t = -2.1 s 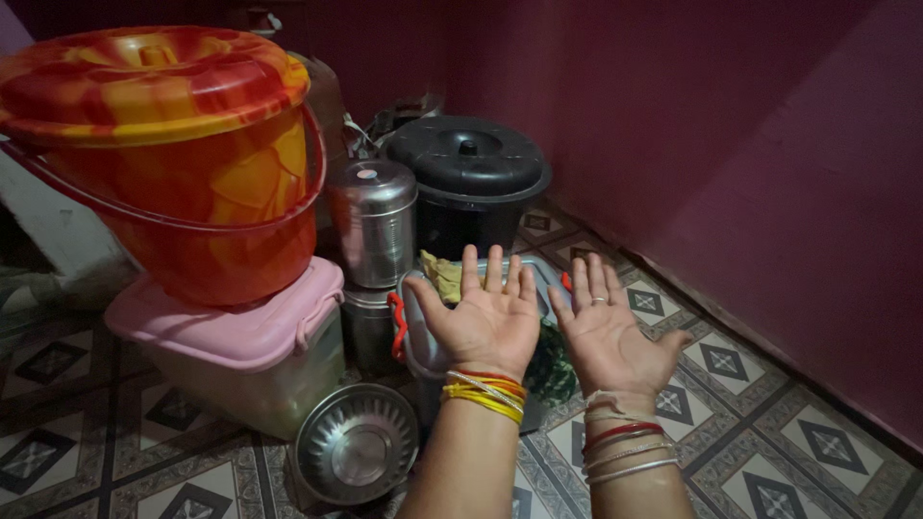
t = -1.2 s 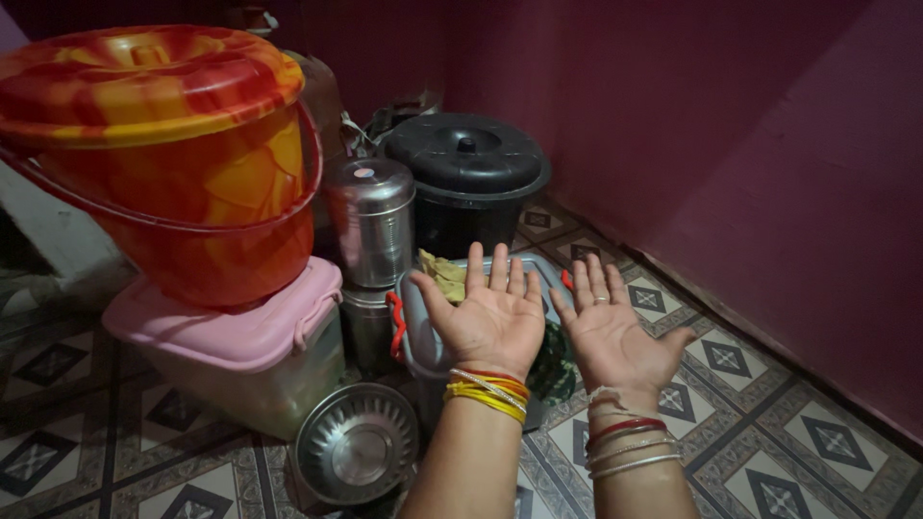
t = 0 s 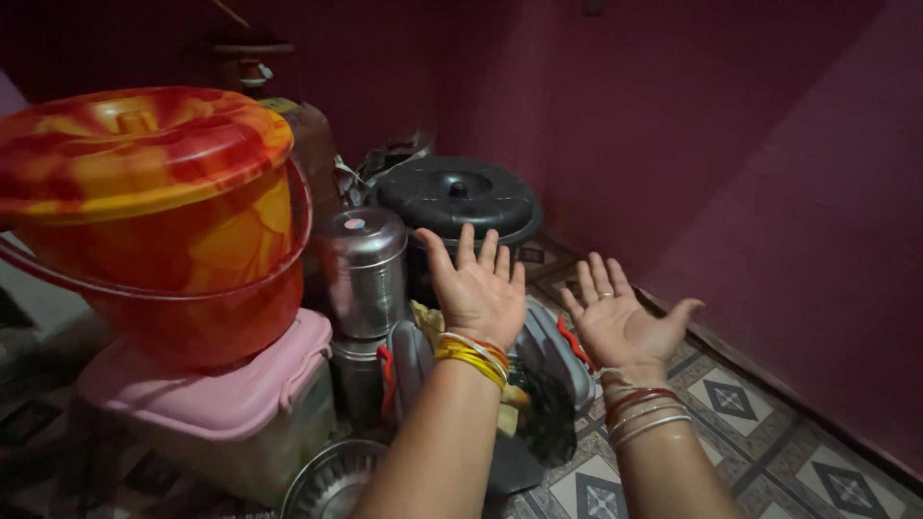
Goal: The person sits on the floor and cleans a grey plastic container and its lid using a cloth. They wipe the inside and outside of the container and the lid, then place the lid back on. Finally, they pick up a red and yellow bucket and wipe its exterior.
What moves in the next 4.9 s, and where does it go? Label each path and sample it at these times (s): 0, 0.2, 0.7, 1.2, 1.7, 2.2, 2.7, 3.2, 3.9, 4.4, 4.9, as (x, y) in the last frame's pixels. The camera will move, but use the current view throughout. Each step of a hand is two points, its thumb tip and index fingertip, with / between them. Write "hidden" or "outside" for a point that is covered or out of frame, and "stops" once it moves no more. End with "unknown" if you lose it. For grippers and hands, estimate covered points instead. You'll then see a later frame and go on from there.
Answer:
grey plastic container with red handles: (508, 464) (508, 464) (511, 444) (530, 450) (536, 461) (528, 453) (523, 455) (509, 443) (535, 444) stops
grey plastic lid: (498, 372) (498, 372) (488, 366) (529, 374) (540, 383) (528, 376) (547, 384) (542, 380) (542, 375) (563, 337) (746, 280)
green and yellow cloth: (522, 404) (522, 404) (483, 362) (485, 355) (472, 344) (454, 335) (448, 347) (418, 404) hidden hidden (439, 518)
left hand: (413, 237)/(471, 222) (500, 264)/(500, 263) (501, 367)/(493, 347) (512, 375)/(471, 349) (470, 351)/(448, 330) (444, 342)/(420, 330) (448, 363)/(413, 347) (426, 405)/(413, 413) (477, 353)/(436, 353) (519, 327)/(508, 325) (659, 367)/(621, 324)
right hand: (707, 301)/(607, 258) (628, 284)/(571, 289) (559, 357)/(576, 326) (604, 365)/(619, 375) (654, 382)/(648, 405) (637, 387)/(629, 400) (455, 450)/(481, 363) (480, 471)/(485, 369) (472, 445)/(484, 367) (506, 406)/(531, 325) (727, 304)/(802, 285)

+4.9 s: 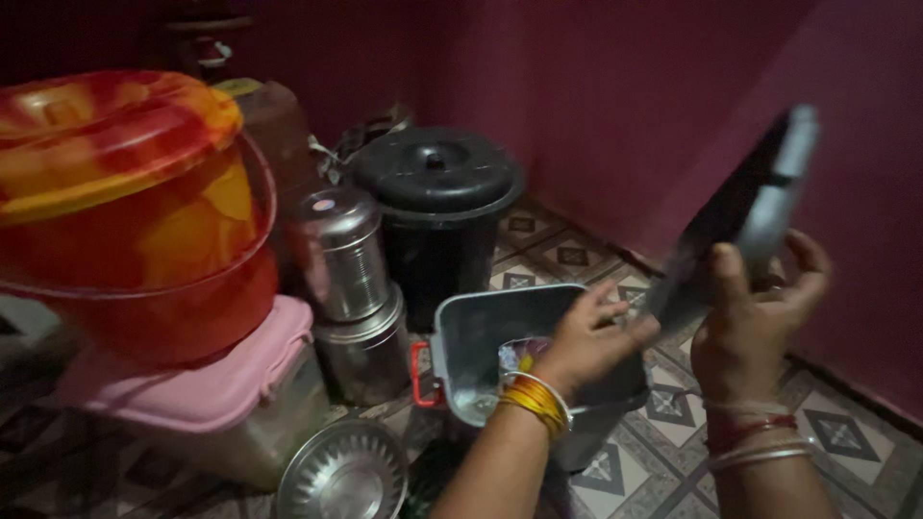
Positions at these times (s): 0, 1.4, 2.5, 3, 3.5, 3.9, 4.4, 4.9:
grey plastic container with red handles: (534, 375) (534, 375) (538, 371) (542, 369) (513, 357) (524, 354) (564, 368) (569, 398)
grey plastic lid: (736, 223) (407, 157) stops
yellow and maroon printed packet: (525, 355) (525, 355) (525, 355) (542, 366) (564, 346) (720, 257) (737, 349) (710, 392)
left hand: (651, 321)/(614, 281) (402, 179)/(405, 180) (541, 463)/(531, 464) (535, 448)/(527, 452) (536, 440)/(533, 442) (527, 439)/(527, 438) (543, 471)/(542, 463) (552, 481)/(547, 482)
right hand: (718, 251)/(796, 229) (498, 185)/(521, 181) (574, 389)/(591, 382) (571, 384)/(559, 357) (605, 335)/(595, 318) (800, 238)/(796, 225) (774, 359)/(776, 342) (712, 397)/(725, 393)

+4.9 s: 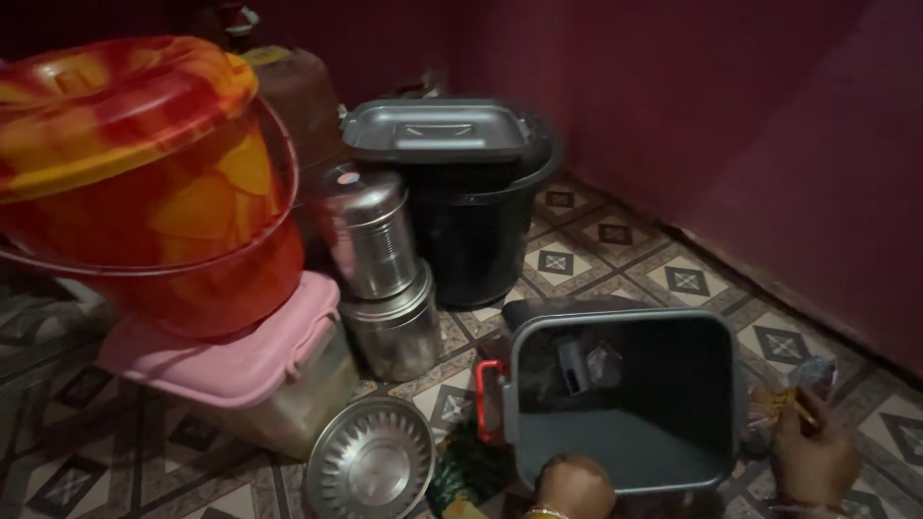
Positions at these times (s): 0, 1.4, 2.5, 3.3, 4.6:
grey plastic container with red handles: (620, 399) (640, 390) (623, 400) (624, 377) (597, 352)
small blue and white packet: (573, 366) (573, 366) (541, 359) (553, 377) hidden
left hand: (594, 479)/(589, 480) (605, 495)/(604, 498) (578, 493)/(573, 494) (587, 470)/(584, 466) (572, 436)/(568, 439)
right hand: (786, 401)/(800, 397) (606, 410)/(608, 371) (573, 400)/(583, 387) (612, 364)/(609, 346) (691, 381)/(693, 403)

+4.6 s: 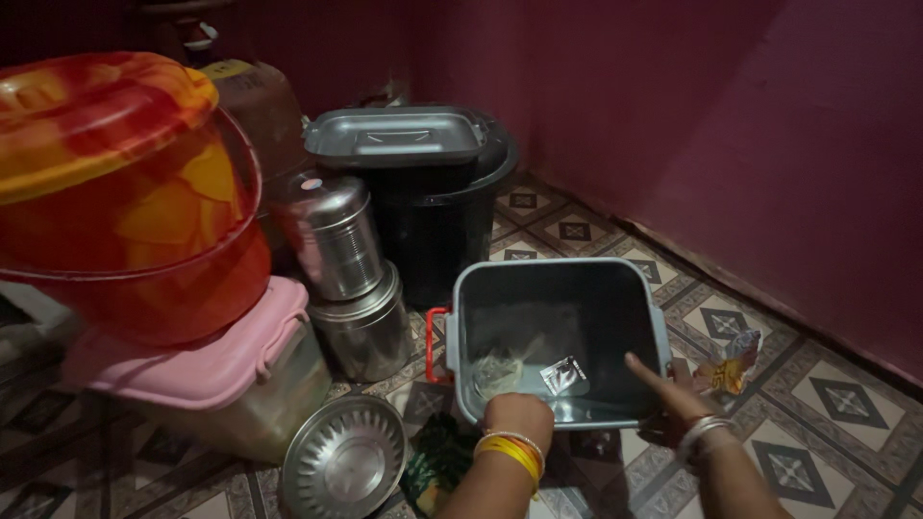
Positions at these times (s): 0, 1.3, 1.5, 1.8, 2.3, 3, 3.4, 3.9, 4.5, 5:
grey plastic container with red handles: (557, 343) (562, 327) (554, 323) (558, 315) (554, 312) (549, 298) (560, 304) (555, 300) (558, 303) (564, 304)
green and yellow cloth: (437, 461) (437, 461) (437, 461) (437, 461) (466, 447) (570, 310) (467, 296) (491, 320) (517, 325) (480, 305)
left hand: (533, 422)/(530, 426) (517, 361)/(513, 350) (533, 357)/(520, 349) (569, 345)/(532, 349) (453, 435)/(456, 419) (579, 326)/(575, 311) (470, 314)/(466, 309) (498, 326)/(502, 322) (503, 336)/(511, 328) (500, 318)/(508, 316)
right hand: (638, 363)/(644, 384) (638, 404)/(630, 403) (636, 387)/(621, 392) (622, 332)/(670, 349) (558, 356)/(573, 342) (567, 351)/(579, 328) (560, 340)/(565, 326) (594, 331)/(593, 319) (629, 343)/(614, 326) (582, 363)/(592, 333)

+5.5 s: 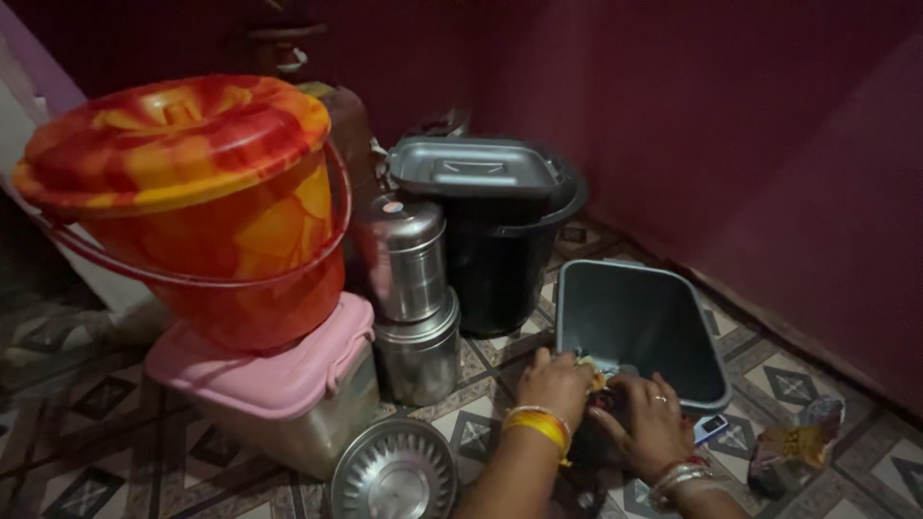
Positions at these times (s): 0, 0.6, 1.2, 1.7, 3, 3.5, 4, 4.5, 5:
grey plastic container with red handles: (635, 353) (594, 351) (615, 355) (616, 361) (657, 364) (598, 403) (575, 372) (579, 384) (594, 383)
green and yellow cloth: (588, 375) (560, 353) (547, 356) (507, 331) (575, 366) (521, 313) (629, 352) (573, 367) (523, 380)
left hand: (581, 383)/(586, 378) (555, 370)/(558, 367) (539, 369)/(548, 357) (528, 362)/(510, 332) (583, 404)/(588, 381) (527, 341)/(529, 316) (639, 402)/(639, 375) (676, 435)/(663, 395) (532, 381)/(521, 390)
right hand: (599, 421)/(620, 386) (616, 408)/(630, 394) (674, 404)/(681, 392) (591, 435)/(615, 367) (597, 405)/(598, 372) (640, 380)/(662, 388) (647, 329)/(651, 326) (637, 349)/(647, 324) (640, 365)/(659, 325)

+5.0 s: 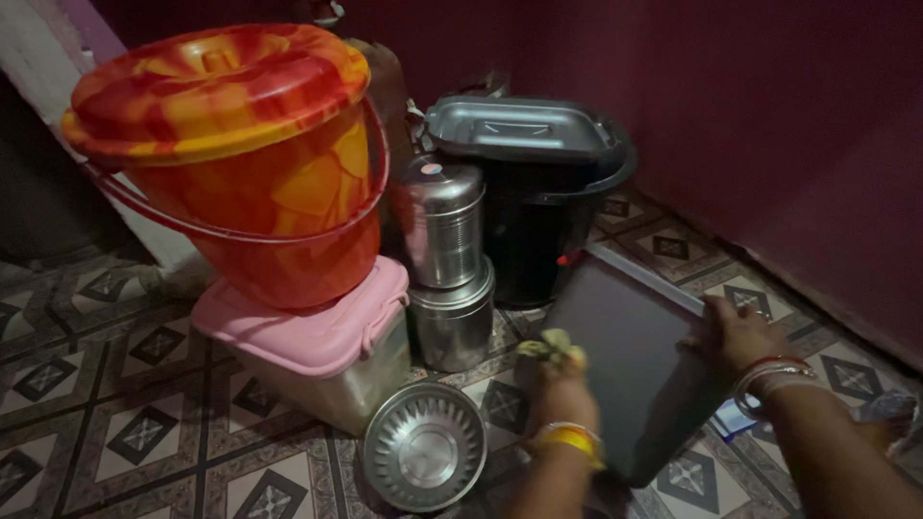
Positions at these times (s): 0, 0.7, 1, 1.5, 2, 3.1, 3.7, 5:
grey plastic container with red handles: (627, 360) (616, 346) (610, 346) (609, 349) (607, 366) (632, 375) (627, 372) (648, 380)
green and yellow cloth: (552, 353) (580, 364) (665, 329) (619, 392) (577, 345) (572, 290) (574, 303) (588, 343)
left hand: (561, 355)/(548, 363) (597, 373)/(587, 363) (681, 368)/(677, 362) (624, 394)/(616, 383) (574, 351)/(577, 348) (558, 280)/(564, 289) (580, 305)/(570, 294) (594, 355)/(570, 336)
right hand: (680, 344)/(703, 304) (669, 340)/(701, 297) (691, 335)/(703, 296) (670, 341)/(685, 298) (641, 333)/(663, 308) (607, 305)/(654, 271) (650, 293)/(685, 290) (634, 327)/(685, 281)

